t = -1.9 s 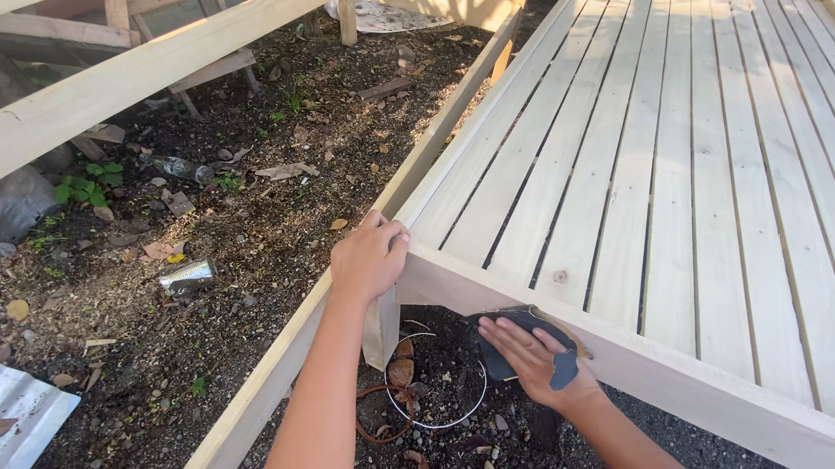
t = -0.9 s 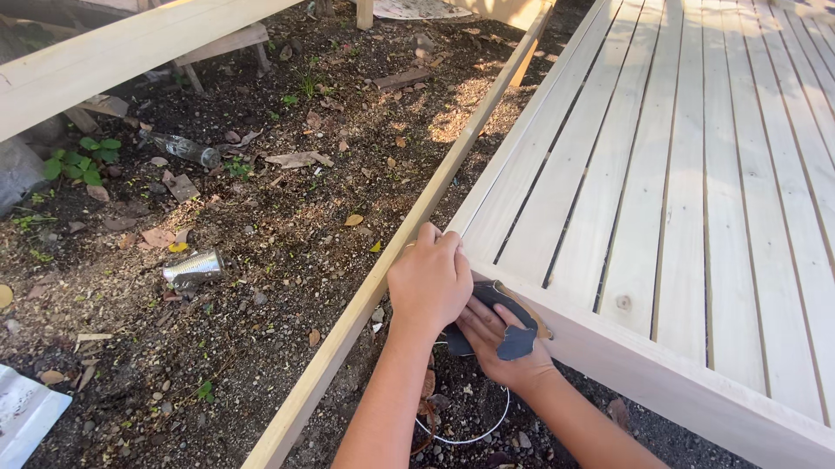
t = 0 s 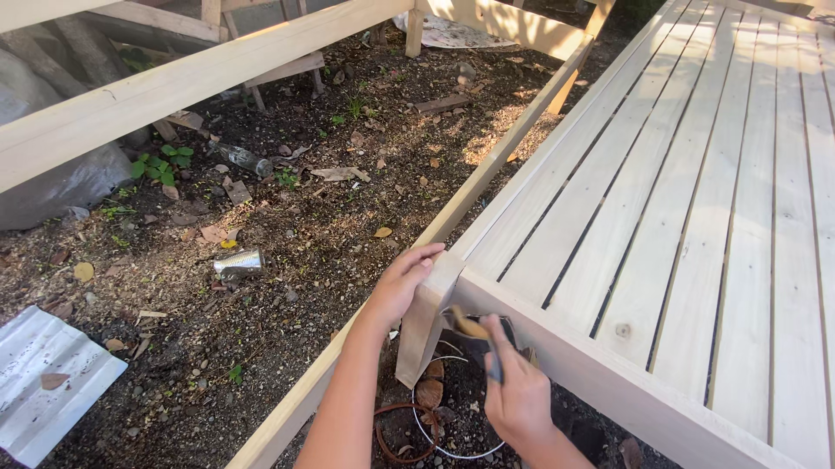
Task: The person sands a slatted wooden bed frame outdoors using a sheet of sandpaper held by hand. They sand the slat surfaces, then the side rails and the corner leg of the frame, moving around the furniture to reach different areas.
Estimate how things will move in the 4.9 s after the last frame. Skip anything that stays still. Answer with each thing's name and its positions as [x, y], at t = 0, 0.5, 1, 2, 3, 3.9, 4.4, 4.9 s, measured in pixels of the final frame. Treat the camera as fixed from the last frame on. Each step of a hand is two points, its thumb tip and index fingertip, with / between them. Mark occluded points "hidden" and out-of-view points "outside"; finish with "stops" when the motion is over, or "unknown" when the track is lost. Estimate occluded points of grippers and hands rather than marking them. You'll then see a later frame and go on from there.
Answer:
dark sandpaper sheet: [488, 339] [437, 347] [436, 400] [466, 392] [495, 350] [441, 326] [473, 335] [458, 313]
left hand: [435, 258]/[449, 242] [411, 273]/[431, 256] [405, 277]/[425, 260] [426, 318]/[419, 300] [500, 351]/[468, 323] [458, 325]/[436, 309] [475, 330]/[446, 308] [484, 329]/[455, 304]
right hand: [488, 361]/[489, 310] [413, 343]/[439, 315] [464, 387]/[449, 380] [482, 375]/[470, 373] [492, 308]/[504, 302] [459, 290]/[471, 284] [471, 286]/[483, 277] [483, 277]/[497, 273]

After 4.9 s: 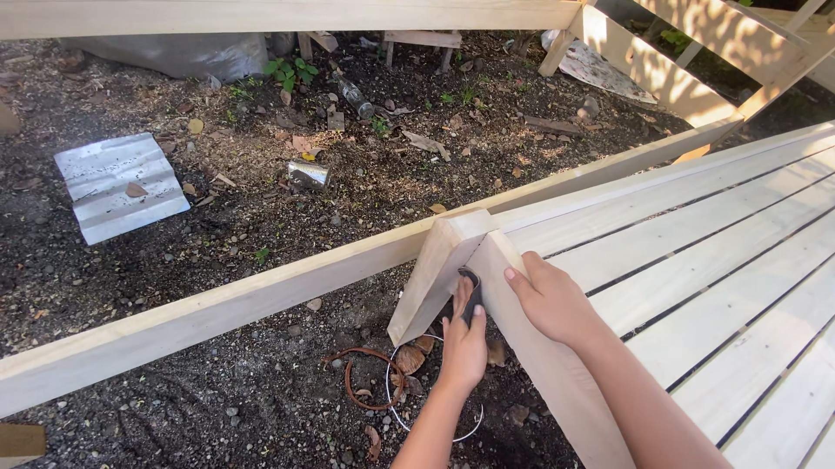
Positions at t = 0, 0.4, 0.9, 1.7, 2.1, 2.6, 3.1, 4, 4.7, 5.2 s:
dark sandpaper sheet: [471, 297] [482, 312] [486, 312] [484, 318] [489, 326] [472, 303] [470, 305] [471, 324] [465, 319] [482, 336]
left hand: [489, 322]/[472, 289] [495, 331]/[482, 297] [494, 323]/[480, 291] [498, 316]/[478, 297] [498, 324]/[472, 302] [492, 318]/[470, 302] [484, 314]/[468, 293] [466, 295]/[466, 297] [475, 329]/[464, 308] [483, 342]/[486, 325]

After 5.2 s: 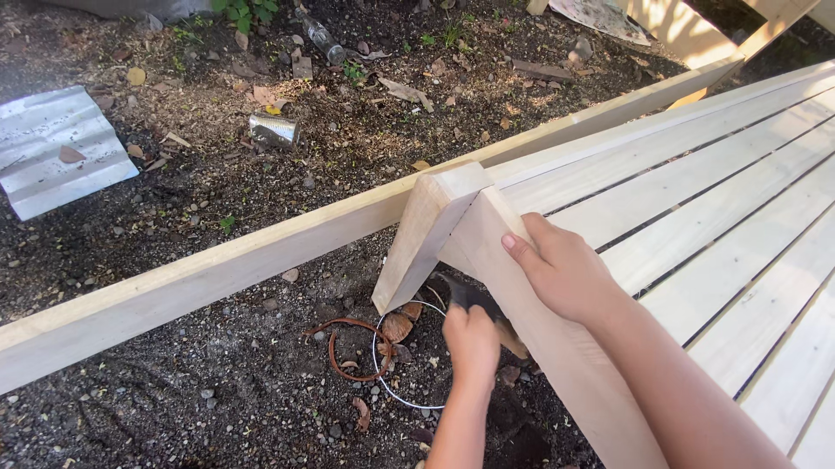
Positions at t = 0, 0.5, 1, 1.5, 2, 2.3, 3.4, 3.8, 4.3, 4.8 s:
dark sandpaper sheet: [472, 301] [462, 277] [479, 286] [456, 273] [449, 263] [446, 263] [461, 271] [473, 285] [475, 300] [471, 287]
left hand: [474, 308]/[477, 289] [482, 288]/[482, 286] [488, 294]/[488, 297] [482, 289]/[462, 276] [483, 288]/[471, 280] [483, 286]/[481, 286] [481, 289]/[479, 293] [479, 294]/[485, 285] stops

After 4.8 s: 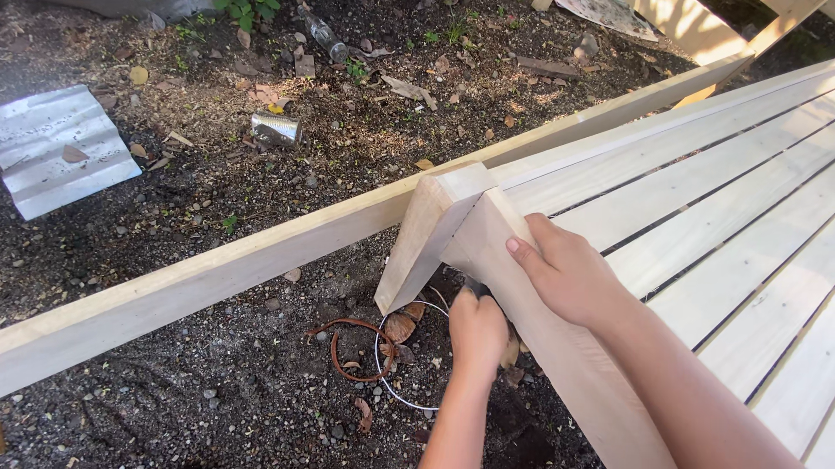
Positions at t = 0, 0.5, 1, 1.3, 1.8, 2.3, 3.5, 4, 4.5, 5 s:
dark sandpaper sheet: [475, 288] [476, 296] [467, 285] [457, 276] [468, 283] [484, 287] [481, 283] [467, 265] [465, 261] [467, 269]
left hand: [476, 297]/[487, 288] [480, 292]/[493, 286] [471, 293]/[480, 286] [470, 290]/[471, 289] [479, 294]/[483, 282] [479, 289]/[480, 283] [504, 300]/[486, 262] [496, 295]/[481, 262] stops

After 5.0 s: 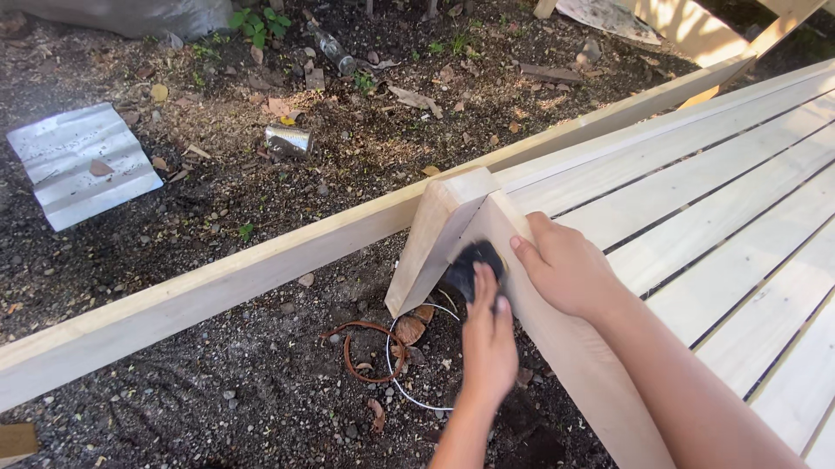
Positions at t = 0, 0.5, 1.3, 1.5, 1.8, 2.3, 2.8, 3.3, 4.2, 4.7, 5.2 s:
dark sandpaper sheet: [475, 271] [460, 259] [470, 274] [456, 257] [534, 380] [455, 262] [488, 281] [499, 282] [473, 237] [493, 272] [491, 264]
left hand: [498, 296]/[483, 261] [494, 292]/[476, 258] [496, 302]/[482, 266] [487, 286]/[474, 253] [506, 340]/[496, 312] [484, 278]/[461, 251] [517, 311]/[493, 271] [521, 303]/[502, 259] [508, 280]/[493, 238] [522, 300]/[503, 255] [520, 292]/[503, 246]
right hand: [516, 238]/[533, 236] [515, 240]/[532, 237] [512, 241]/[531, 240] [511, 240]/[530, 239] [511, 240]/[529, 239] [515, 242]/[530, 240] [514, 241]/[531, 239] [534, 213]/[515, 225] [534, 213]/[517, 218] [532, 211]/[517, 223] [532, 212]/[515, 228]

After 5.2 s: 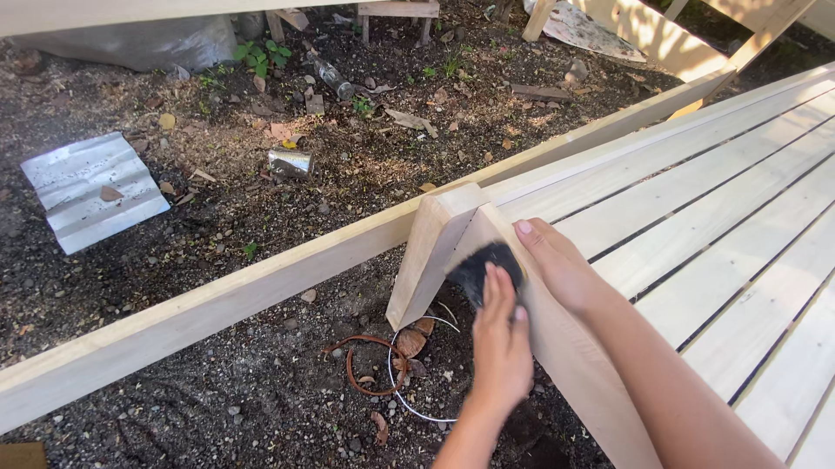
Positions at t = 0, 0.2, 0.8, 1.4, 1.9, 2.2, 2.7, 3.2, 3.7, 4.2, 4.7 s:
dark sandpaper sheet: [487, 274] [473, 264] [515, 290] [541, 316] [501, 263] [441, 212] [521, 290] [407, 186] [395, 208] [402, 204] [410, 225]
left hand: [515, 300]/[497, 257] [507, 308]/[488, 269] [547, 324]/[523, 271] [560, 374]/[555, 311] [517, 304]/[536, 276] [494, 261]/[502, 234] [490, 298]/[539, 272] [445, 204]/[445, 172] [414, 225]/[399, 197] [422, 236]/[404, 206] [419, 244]/[404, 218]
right hand: [524, 222]/[509, 239] [532, 220]/[507, 236] [571, 204]/[519, 216] [590, 186]/[541, 190] [641, 178]/[600, 174] [668, 173]/[625, 168] [641, 173]/[608, 175] [531, 198]/[519, 201] [485, 242]/[484, 200] [471, 214]/[475, 186] [463, 208]/[470, 182]

